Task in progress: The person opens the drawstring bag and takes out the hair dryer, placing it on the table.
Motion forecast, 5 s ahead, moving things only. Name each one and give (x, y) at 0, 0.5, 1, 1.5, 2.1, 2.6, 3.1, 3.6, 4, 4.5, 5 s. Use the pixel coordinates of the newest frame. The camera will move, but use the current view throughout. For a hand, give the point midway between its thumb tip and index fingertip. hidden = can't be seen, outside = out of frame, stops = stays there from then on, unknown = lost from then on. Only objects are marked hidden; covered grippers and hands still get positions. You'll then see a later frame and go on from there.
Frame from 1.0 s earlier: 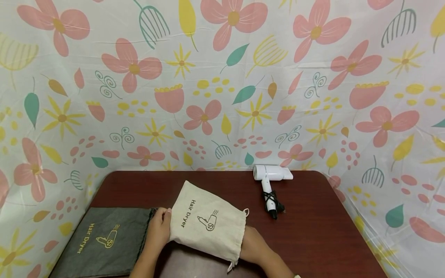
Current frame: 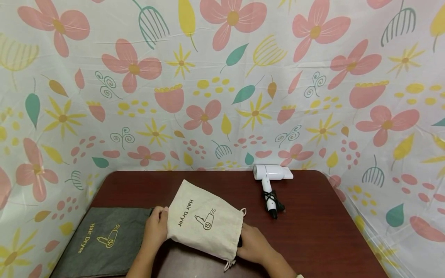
beige drawstring bag: (205, 220) (204, 220) (203, 221) (203, 224) (199, 227) (198, 225) (196, 224) (193, 223) (191, 223) (190, 222) (188, 220)
dark green hair dryer: (240, 242) (240, 241) (239, 241) (240, 242) (238, 245) (238, 243) (237, 241) (235, 239) (233, 238) (231, 238) (230, 236)
left hand: (173, 211) (172, 210) (172, 210) (174, 210) (179, 205) (176, 205) (173, 204) (169, 201) (168, 200) (165, 201) (162, 200)

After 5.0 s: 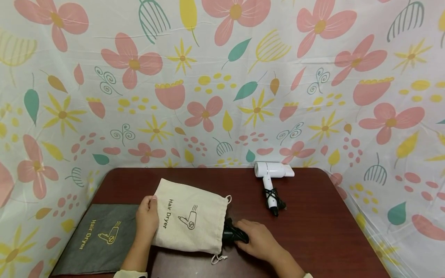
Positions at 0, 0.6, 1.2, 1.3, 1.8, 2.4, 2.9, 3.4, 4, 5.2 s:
beige drawstring bag: (189, 217) (187, 215) (185, 214) (186, 214) (184, 213) (183, 212) (182, 212) (181, 213) (180, 212) (177, 214)
dark green hair dryer: (231, 233) (230, 232) (228, 230) (228, 230) (228, 228) (226, 226) (225, 225) stops
left hand: (163, 198) (160, 197) (157, 197) (156, 197) (156, 197) (155, 196) (154, 195) (153, 194) (152, 195) (150, 198)

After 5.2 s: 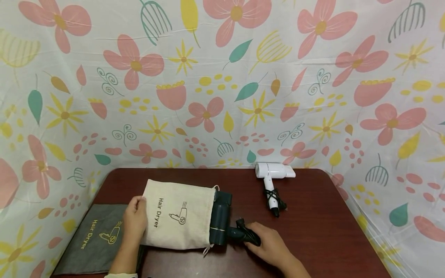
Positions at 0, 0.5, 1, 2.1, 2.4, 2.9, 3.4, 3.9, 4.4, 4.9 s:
beige drawstring bag: (178, 215) (177, 212) (175, 213) (174, 212) (174, 212) (172, 211) (171, 210) stops
dark green hair dryer: (223, 224) (223, 223) (225, 221) (234, 205) (235, 203) (238, 198) (239, 196) (238, 193) (238, 188) (238, 185)
left hand: (151, 198) (150, 197) (151, 194) (150, 191) (150, 191) (148, 189) (147, 189) stops
right hand: (250, 237) (250, 238) (251, 236) (255, 225) (255, 223) (256, 217) (257, 214) (255, 210) (252, 207) (250, 202)

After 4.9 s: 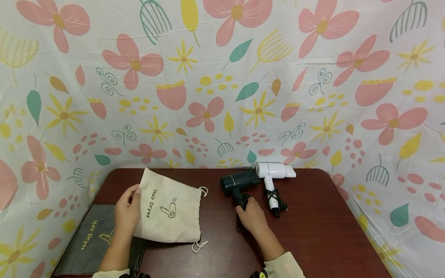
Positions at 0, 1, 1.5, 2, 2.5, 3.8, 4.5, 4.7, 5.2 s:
beige drawstring bag: (169, 208) (162, 202) (158, 198) (153, 194) (149, 193) (139, 187) (131, 186) (129, 186) (126, 189)
left hand: (146, 187) (141, 179) (139, 175) (137, 171) (132, 169) (122, 160) (114, 158) (110, 159) (101, 166)

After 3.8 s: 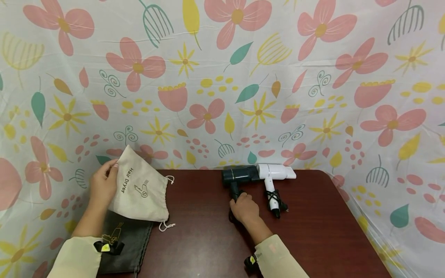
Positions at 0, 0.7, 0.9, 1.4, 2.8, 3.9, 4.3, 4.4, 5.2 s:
beige drawstring bag: (140, 188) (133, 186) (131, 187) (127, 190) (128, 197) (125, 200) (125, 200) (125, 200) (127, 196)
left hand: (124, 161) (116, 158) (112, 159) (103, 167) (109, 191) (126, 214) (131, 222) (132, 222) (134, 217)
right hand: (245, 200) (245, 200) (244, 200) (245, 200) (245, 200) (245, 200) (244, 199) (244, 199) (246, 209)

